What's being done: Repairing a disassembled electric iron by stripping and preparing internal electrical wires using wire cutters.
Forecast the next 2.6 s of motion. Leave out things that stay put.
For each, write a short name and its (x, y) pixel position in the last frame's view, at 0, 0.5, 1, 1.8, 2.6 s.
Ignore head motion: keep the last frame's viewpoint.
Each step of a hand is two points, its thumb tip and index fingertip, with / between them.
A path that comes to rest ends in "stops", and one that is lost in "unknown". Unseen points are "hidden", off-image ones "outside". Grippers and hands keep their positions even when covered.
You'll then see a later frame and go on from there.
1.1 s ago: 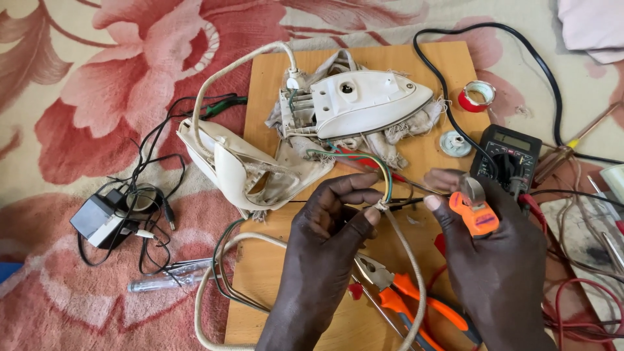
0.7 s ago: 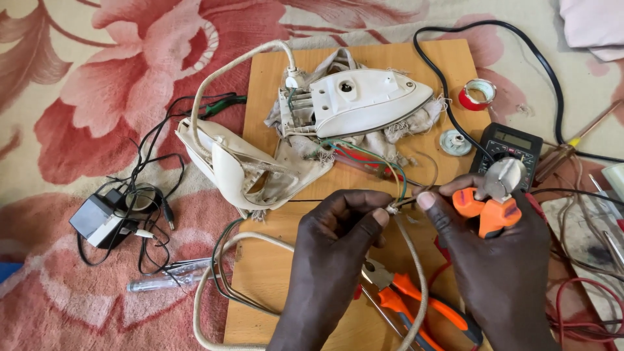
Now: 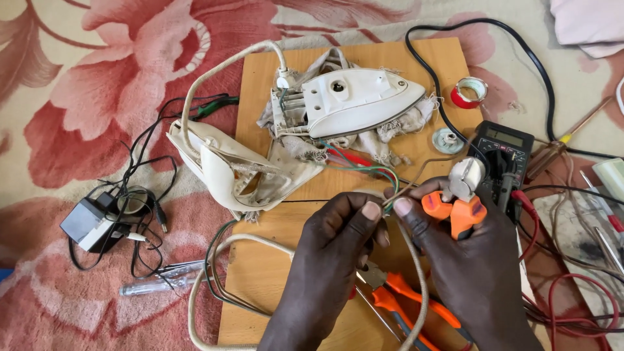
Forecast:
orange-handled wire cutters: (461, 197) (471, 189) (468, 189) (467, 187) (454, 210)
beige power cord with exposed coloured wires: (390, 208) (400, 221) (402, 220) (409, 216) (394, 206)
left hand: (375, 204)/(383, 222) (389, 214)/(393, 244) (390, 238)/(389, 234) (402, 220)/(407, 227) (383, 225)/(389, 213)
right hand: (404, 204)/(407, 204) (410, 201)/(418, 203) (409, 204)/(419, 200) (412, 193)/(417, 191) (398, 212)/(410, 200)

